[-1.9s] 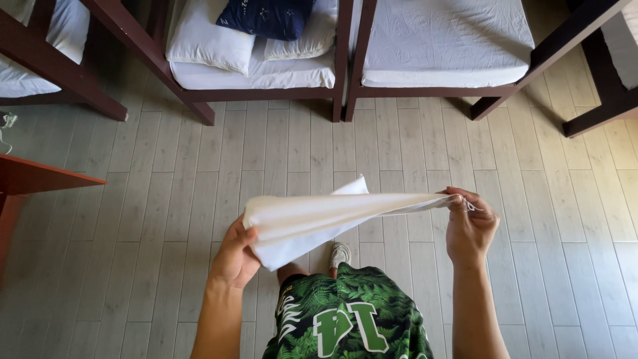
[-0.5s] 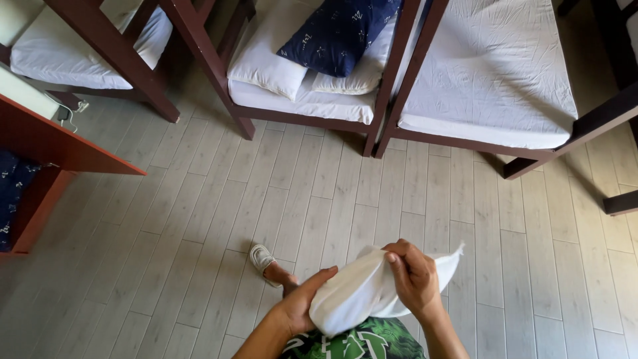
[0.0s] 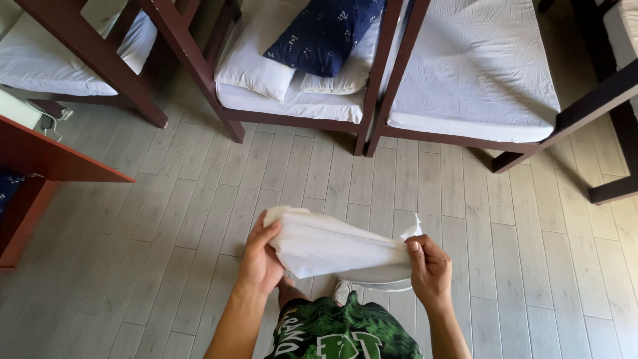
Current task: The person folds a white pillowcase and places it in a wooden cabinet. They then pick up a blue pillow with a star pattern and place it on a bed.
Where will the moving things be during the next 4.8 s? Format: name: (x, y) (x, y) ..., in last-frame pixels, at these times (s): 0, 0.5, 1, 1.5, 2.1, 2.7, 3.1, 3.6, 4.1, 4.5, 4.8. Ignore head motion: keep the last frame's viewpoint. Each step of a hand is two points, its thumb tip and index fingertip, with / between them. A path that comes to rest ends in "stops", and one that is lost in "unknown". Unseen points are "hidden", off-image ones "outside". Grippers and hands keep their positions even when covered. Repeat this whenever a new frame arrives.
white pillowcase: (334, 249) (340, 251) (337, 244) (356, 239) (336, 251) (375, 241) (389, 241) (417, 226) (360, 257) (329, 253) (305, 265)
left hand: (276, 224)/(281, 212) (258, 218)/(257, 213) (253, 214)/(246, 204) (271, 216)/(262, 200) (362, 269)/(375, 231) (315, 230)/(292, 201) (320, 263)/(307, 227) (357, 262)/(345, 254) (355, 240)/(345, 222) (278, 293)/(265, 281) (234, 306)/(229, 297)
right hand: (412, 241)/(407, 247) (419, 245)/(416, 252) (432, 249)/(432, 246) (463, 246)/(461, 242) (366, 268)/(383, 247) (471, 235)/(472, 230) (498, 224)/(504, 224) (448, 206)/(452, 201) (371, 233)/(372, 231) (386, 200)/(386, 199) (368, 206)/(368, 203)

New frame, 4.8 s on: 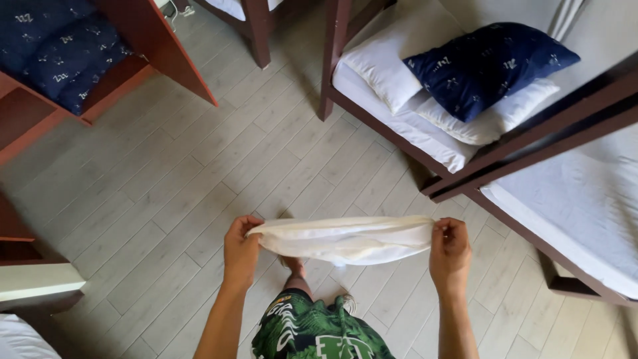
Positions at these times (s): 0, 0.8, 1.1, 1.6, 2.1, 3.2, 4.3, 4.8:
white pillowcase: (347, 240) (339, 234) (319, 221) (367, 212) (347, 240) (337, 211) (321, 207) (332, 217)
left hand: (260, 233)/(260, 222) (256, 228)/(259, 221) (230, 211)/(221, 202) (357, 230)/(352, 220) (346, 232)/(351, 226) (339, 229)/(351, 217) (332, 224)/(341, 212) (332, 225)/(335, 225)
right hand: (438, 228)/(439, 225) (427, 220)/(427, 212) (430, 216)/(421, 214) (366, 223)/(361, 216) (366, 232)/(364, 223) (352, 229)/(356, 224) (343, 228)/(346, 217) (342, 228)/(343, 220)

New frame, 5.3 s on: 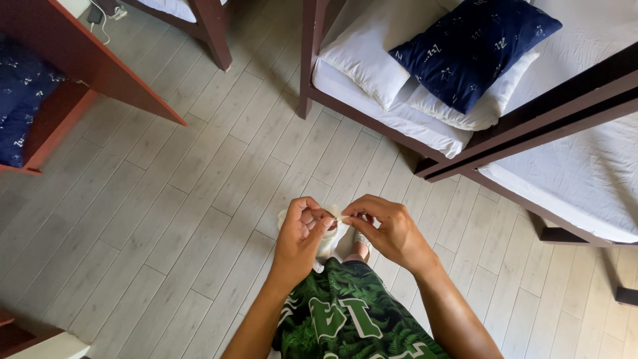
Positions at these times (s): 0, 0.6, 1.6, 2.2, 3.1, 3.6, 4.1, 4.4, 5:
white pillowcase: (331, 231) (332, 226) (356, 219) (342, 235) (339, 237) (295, 231) (327, 234) (317, 228) (316, 230)
left hand: (328, 221)/(323, 210) (324, 220)/(320, 216) (283, 224)/(261, 204) (344, 226)/(339, 215) (313, 205)/(316, 204) (323, 219)/(320, 217) (306, 216)/(304, 214) (309, 219)/(304, 213) (288, 212)/(282, 208)
right hand: (347, 220)/(348, 214) (353, 232)/(359, 200) (401, 203)/(396, 207) (352, 220)/(349, 225) (369, 222)/(369, 230) (329, 227)/(334, 225) (332, 239)/(332, 220) (326, 228)/(335, 228) (338, 234)/(347, 236)

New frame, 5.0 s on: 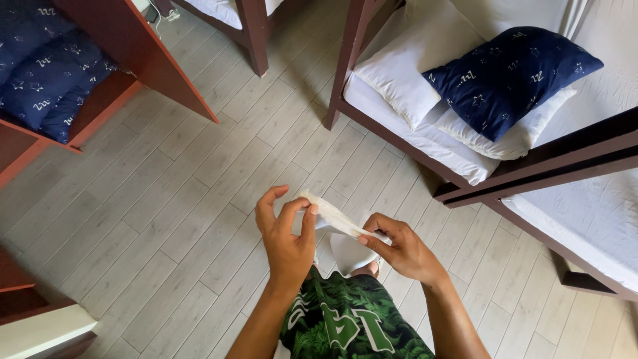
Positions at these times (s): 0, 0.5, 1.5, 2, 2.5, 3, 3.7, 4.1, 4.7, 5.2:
white pillowcase: (339, 231) (348, 227) (378, 244) (380, 248) (372, 255) (377, 250) (382, 243) (414, 238) (385, 243) (398, 282)
left hand: (315, 209)/(308, 205) (353, 220)/(351, 211) (358, 223)/(352, 216) (378, 241)/(379, 228) (372, 230)/(372, 222) (364, 236)/(363, 231) (309, 197)/(316, 189) (264, 167)/(271, 155) (149, 165)/(161, 158) (119, 162)/(144, 147)
right hand: (359, 239)/(367, 242) (354, 239)/(356, 219) (381, 245)/(380, 245) (383, 243)/(381, 240) (382, 247)/(381, 246) (402, 250)/(400, 245) (492, 269)/(488, 267) (598, 295)/(608, 295) outside outside

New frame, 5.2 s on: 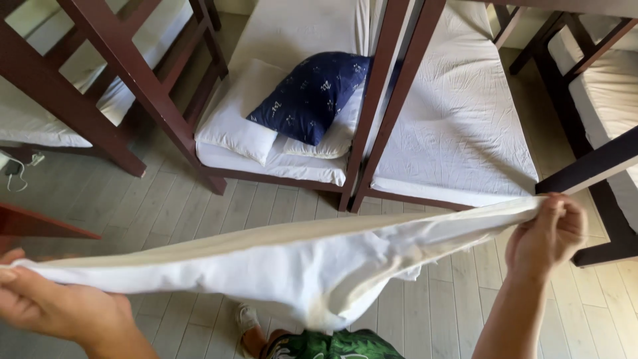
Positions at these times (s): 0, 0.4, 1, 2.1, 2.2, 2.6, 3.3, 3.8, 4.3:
white pillowcase: (309, 261) (287, 260) (296, 274) (320, 292) (320, 292) (318, 297) (279, 246) (299, 252) (298, 259)
left hand: (12, 274)/(39, 255) (27, 270)/(49, 265) (71, 308)/(78, 289) (332, 238)/(339, 214) (332, 238)/(340, 216) (327, 245)/(328, 231) (254, 204)/(253, 196) (233, 213)/(235, 208) (248, 219)/(243, 208)
right hand: (550, 197)/(546, 201) (508, 188)/(497, 184) (560, 182)/(553, 175) (340, 229)/(343, 224) (339, 228)/(341, 223) (337, 239)/(338, 233) (341, 290)/(339, 271) (394, 275)/(386, 262) (379, 277)/(369, 273)

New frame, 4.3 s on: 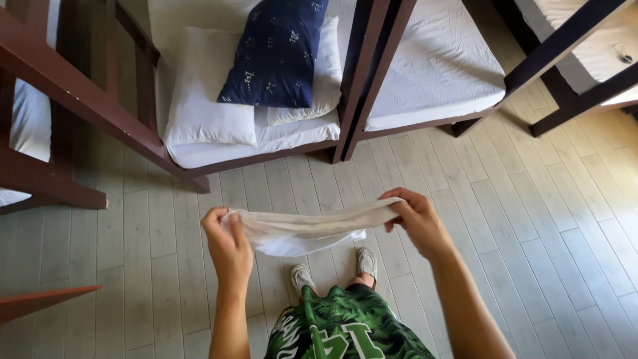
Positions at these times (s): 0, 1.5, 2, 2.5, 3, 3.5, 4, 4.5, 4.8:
white pillowcase: (309, 229) (328, 271) (345, 264) (322, 208) (307, 220) (301, 234) (334, 235) (329, 238) (323, 245)
left hand: (240, 219)/(227, 211) (344, 320)/(352, 318) (286, 270)/(295, 265) (204, 234)/(211, 226) (164, 223)/(180, 225) (152, 227)/(172, 231) (213, 237)/(246, 228) (238, 236)/(238, 214) (254, 242)/(256, 226)
right hand: (388, 204)/(377, 206) (326, 224)/(329, 222) (382, 223)/(375, 225) (443, 190)/(426, 198) (449, 182)/(443, 180) (425, 210)/(422, 198) (427, 183)/(412, 188) (415, 205)/(414, 190) (401, 219)/(394, 217)

